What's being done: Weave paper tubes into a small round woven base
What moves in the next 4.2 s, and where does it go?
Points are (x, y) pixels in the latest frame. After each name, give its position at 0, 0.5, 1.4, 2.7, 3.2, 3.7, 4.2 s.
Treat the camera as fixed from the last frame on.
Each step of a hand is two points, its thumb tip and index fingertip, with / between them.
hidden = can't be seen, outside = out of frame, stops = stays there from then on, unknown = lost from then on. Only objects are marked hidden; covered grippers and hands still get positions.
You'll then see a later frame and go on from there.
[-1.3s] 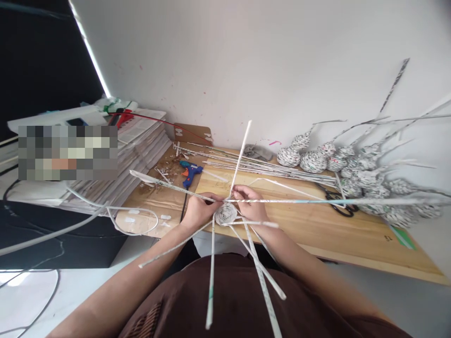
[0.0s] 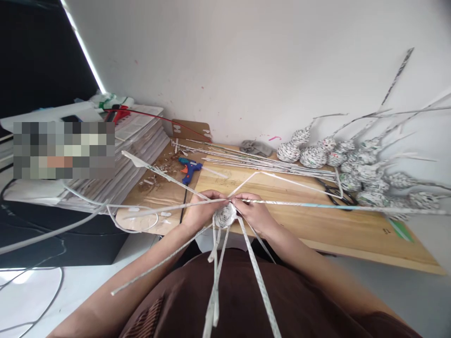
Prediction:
left hand: (229, 202)/(226, 199) (228, 201)/(222, 203) (220, 206)/(222, 202) (223, 208)/(222, 203) (223, 209)/(221, 204) (225, 204)/(220, 200) (228, 204)/(223, 202)

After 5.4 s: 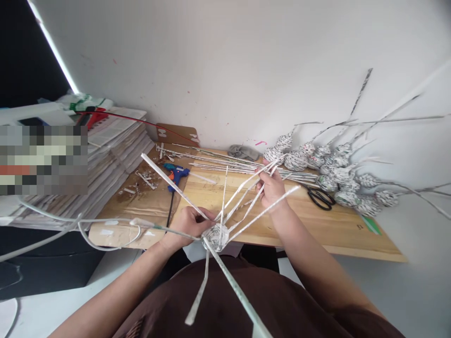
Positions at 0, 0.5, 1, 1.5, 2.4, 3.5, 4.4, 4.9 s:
round woven paper base with tube spokes: (216, 237) (215, 214) (221, 222) (220, 219) (220, 221) (219, 227) stops
left hand: (216, 223)/(214, 220) (215, 203)/(212, 201) (218, 210)/(218, 208) (217, 209)/(217, 206) (218, 207)/(216, 206) (221, 213)/(216, 203) (215, 206)/(211, 208) (215, 209)/(210, 211)
right hand: (256, 168)/(262, 162) (231, 182)/(232, 180) (226, 206)/(226, 203) (228, 203)/(231, 206) (222, 209)/(225, 212) (221, 211)/(219, 212) (218, 210)/(223, 211) (219, 211)/(218, 214)

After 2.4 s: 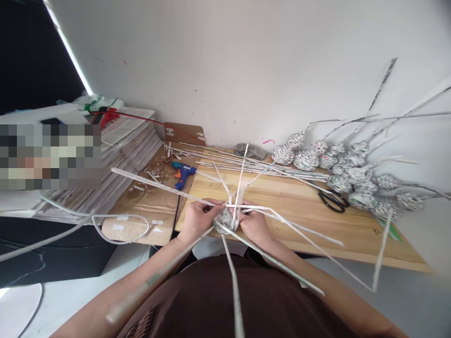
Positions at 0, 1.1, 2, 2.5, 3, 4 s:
round woven paper base with tube spokes: (226, 220) (225, 226) (224, 225) (223, 225) (222, 226) (221, 229)
left hand: (225, 206)/(222, 205) (228, 212)/(223, 201) (222, 205)/(218, 206) (222, 208)/(217, 209) (223, 215)/(219, 205) (227, 214)/(224, 207)

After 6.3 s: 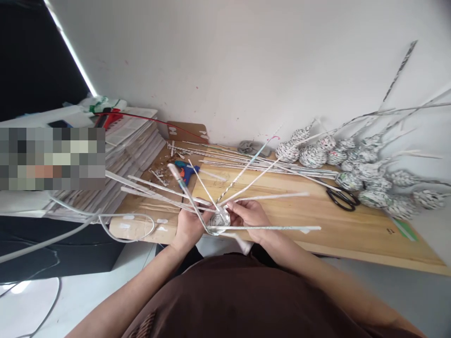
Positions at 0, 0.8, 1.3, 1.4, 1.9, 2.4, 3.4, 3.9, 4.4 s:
left hand: (216, 207)/(212, 209) (219, 209)/(217, 207) (217, 208)/(217, 206) (217, 208)/(217, 205) (217, 209)/(218, 206) (219, 210)/(219, 209) (222, 210)/(221, 207) (216, 205)/(217, 202) (208, 226)/(214, 212)
right hand: (226, 202)/(227, 208) (228, 206)/(232, 194) (228, 210)/(219, 215) (228, 211)/(219, 217) (231, 202)/(233, 209) (228, 210)/(230, 211) (227, 207)/(226, 208) (225, 209)/(229, 211) unknown

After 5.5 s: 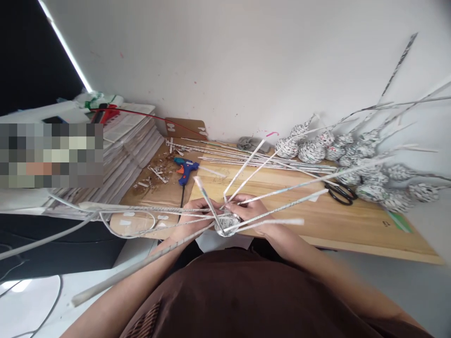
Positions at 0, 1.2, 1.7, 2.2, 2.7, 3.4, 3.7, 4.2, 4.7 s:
left hand: (224, 213)/(221, 211) (229, 209)/(223, 207) (227, 207)/(221, 207) (225, 207)/(224, 202) (224, 205)/(223, 199) (225, 204)/(224, 202) (225, 205)/(226, 204) (225, 205)/(225, 203) (229, 202)/(225, 201)
right hand: (226, 206)/(225, 206) (229, 205)/(228, 210) (228, 204)/(226, 206) (227, 210)/(229, 212) (225, 216)/(221, 211) (241, 192)/(245, 190) (237, 192)/(241, 195) (238, 204)/(240, 205) (240, 205)/(240, 204)

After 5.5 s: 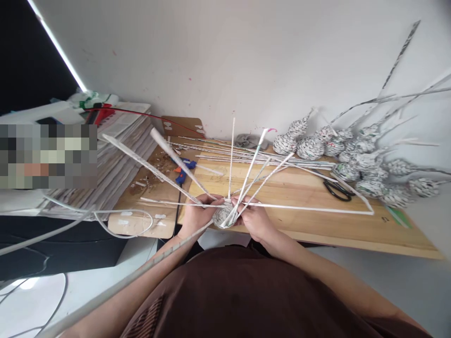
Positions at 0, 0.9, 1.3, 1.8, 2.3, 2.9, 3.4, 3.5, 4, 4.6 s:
left hand: (224, 200)/(222, 199) (223, 201)/(223, 200) (224, 199)/(222, 200) (226, 203)/(224, 201) (223, 202)/(222, 201) (211, 206)/(212, 192) (215, 207)/(214, 200) (215, 206)/(213, 203) (227, 204)/(225, 200) (223, 202)/(221, 200)

